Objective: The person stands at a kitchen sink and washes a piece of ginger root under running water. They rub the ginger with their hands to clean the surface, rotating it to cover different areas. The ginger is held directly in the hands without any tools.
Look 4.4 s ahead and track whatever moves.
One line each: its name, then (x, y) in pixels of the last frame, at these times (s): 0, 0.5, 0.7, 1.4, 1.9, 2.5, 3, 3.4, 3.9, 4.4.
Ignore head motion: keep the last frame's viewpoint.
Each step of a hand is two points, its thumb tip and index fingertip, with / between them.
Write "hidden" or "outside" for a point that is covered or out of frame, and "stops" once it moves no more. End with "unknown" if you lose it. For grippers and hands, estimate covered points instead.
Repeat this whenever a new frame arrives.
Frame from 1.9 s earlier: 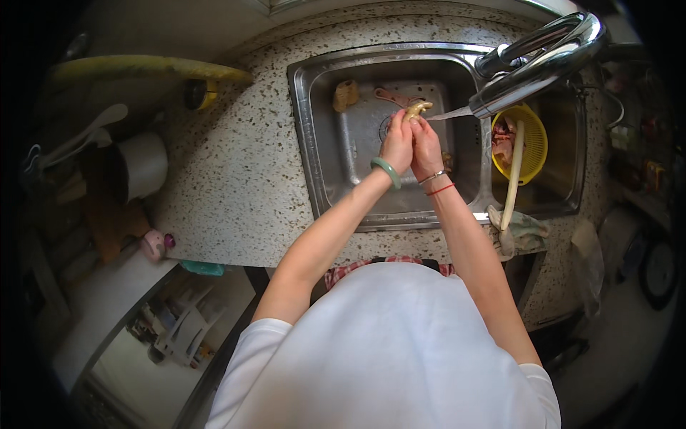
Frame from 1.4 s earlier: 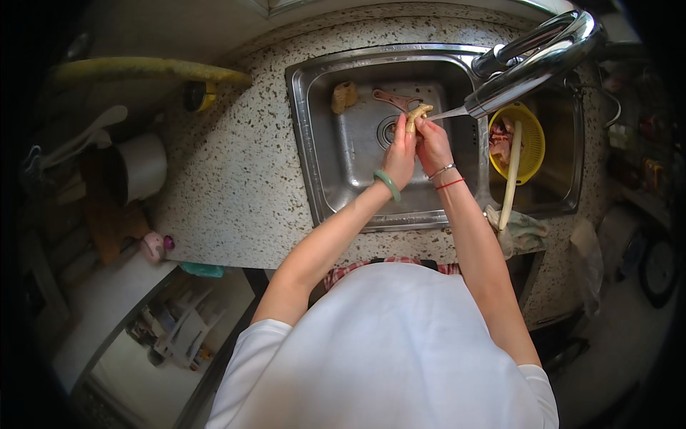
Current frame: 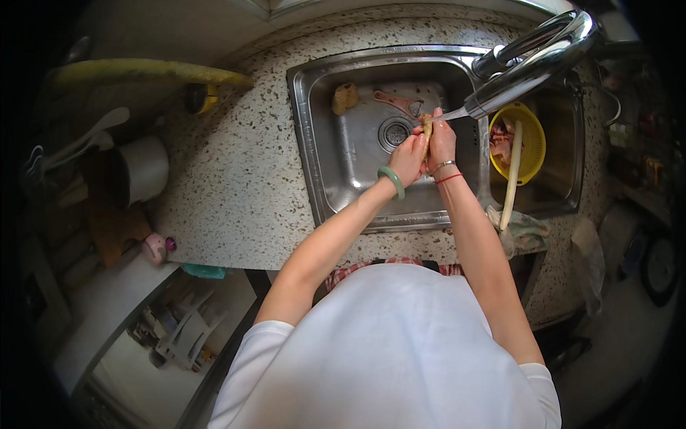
long knobby ginger root: (427, 128) (427, 150) (426, 154) (425, 160) (426, 120) (426, 134) (429, 132) (424, 132) (416, 136) (410, 136)
left hand: (421, 136)/(425, 149) (414, 127)/(410, 134) (425, 122)/(413, 129) (418, 120)/(411, 127) (434, 110)/(430, 102) (416, 109)/(415, 112) (421, 114)/(419, 104) (411, 100)/(424, 108) (393, 100)/(417, 112) (399, 97)/(409, 111)
right hand: (433, 112)/(420, 116) (425, 130)/(417, 126) (423, 131)/(414, 131) (418, 134)/(414, 137) (429, 128)/(432, 118) (426, 140)/(429, 127) (426, 141)/(432, 130) (425, 141)/(430, 129) (417, 144)/(428, 129) (410, 145)/(413, 132)

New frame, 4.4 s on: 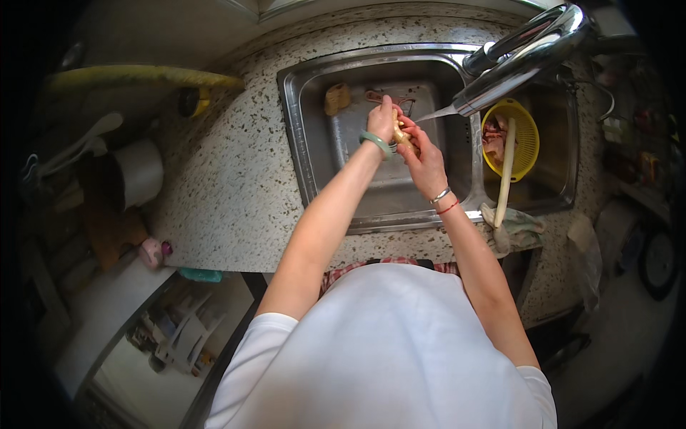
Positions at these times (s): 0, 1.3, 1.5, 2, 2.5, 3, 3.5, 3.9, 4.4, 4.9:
long knobby ginger root: (402, 135) (401, 128) (390, 132) (401, 120) (395, 125) (420, 145) (421, 118) (410, 120) (419, 116) (411, 118)
left hand: (391, 97)/(401, 110) (413, 124)/(412, 116) (404, 128)/(402, 116) (398, 124)/(395, 112) (390, 119)/(388, 110) (405, 97)/(408, 105) (410, 115)/(409, 119) (406, 112)/(406, 125) (413, 113)/(415, 126) (404, 114)/(404, 125)
right hand: (402, 144)/(405, 131) (414, 108)/(408, 109) (407, 95)/(401, 107) (402, 108)/(402, 107) (419, 105)/(411, 113) (426, 122)/(416, 132) (428, 120)/(419, 129) (421, 125)/(412, 136) (423, 122)/(422, 136) (423, 122)/(417, 134)

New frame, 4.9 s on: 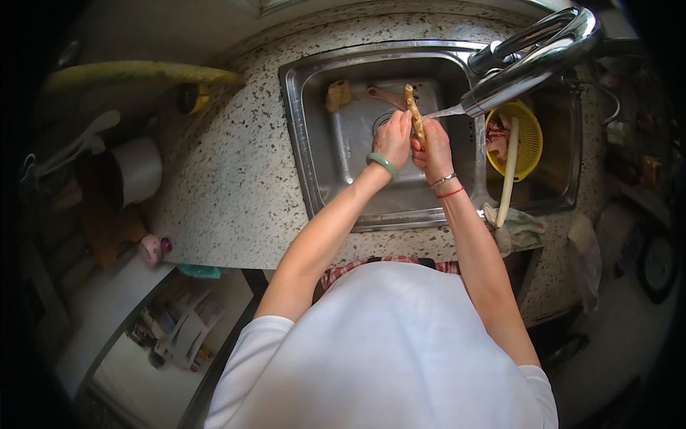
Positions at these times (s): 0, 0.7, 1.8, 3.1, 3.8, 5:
left hand: (408, 112)/(407, 123) (411, 117)/(409, 133) (412, 130)/(405, 126) (405, 116)/(403, 112) (420, 110)/(420, 118) (410, 112)/(424, 112)
right hand: (426, 120)/(420, 132) (426, 121)/(427, 121) (426, 127)/(424, 138) (426, 127)/(419, 137) (419, 133)/(425, 121) (421, 144)/(427, 135)

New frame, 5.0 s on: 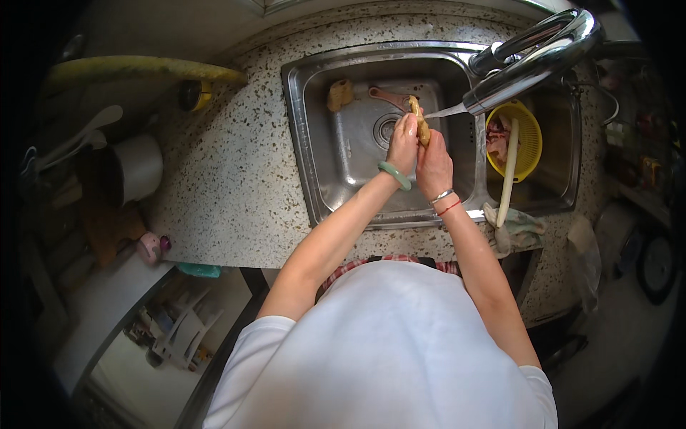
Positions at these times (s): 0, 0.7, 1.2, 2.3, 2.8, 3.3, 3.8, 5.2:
left hand: (412, 112)/(425, 112) (415, 108)/(413, 116) (411, 114)/(425, 114) (392, 83)/(400, 104) (395, 93)/(415, 117) (410, 115)/(413, 109) (408, 113)/(414, 103) (409, 76)/(418, 92)
right hand: (421, 144)/(427, 135) (414, 146)/(420, 136) (418, 145)/(425, 137) (426, 118)/(411, 144) (415, 127)/(411, 139) (418, 109)/(413, 119) (417, 118)/(413, 119) (437, 108)/(432, 128)

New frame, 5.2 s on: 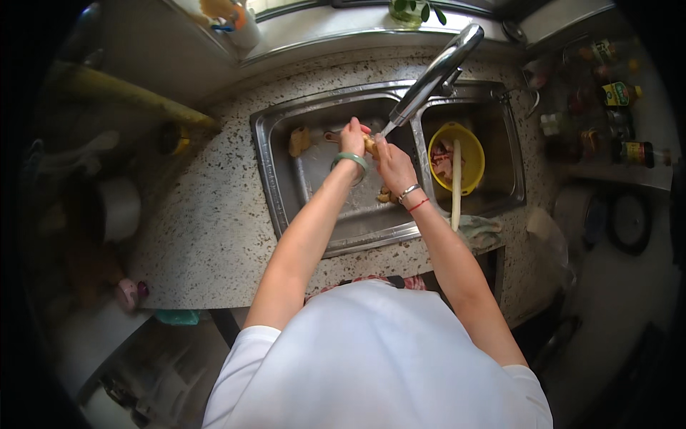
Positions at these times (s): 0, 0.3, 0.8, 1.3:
left hand: (356, 116)/(365, 129) (361, 128)/(340, 123) (372, 124)/(359, 122) (347, 121)/(363, 140)
right hand: (380, 138)/(379, 157) (385, 135)/(371, 163) (392, 138)/(381, 155) (377, 156)/(372, 172)

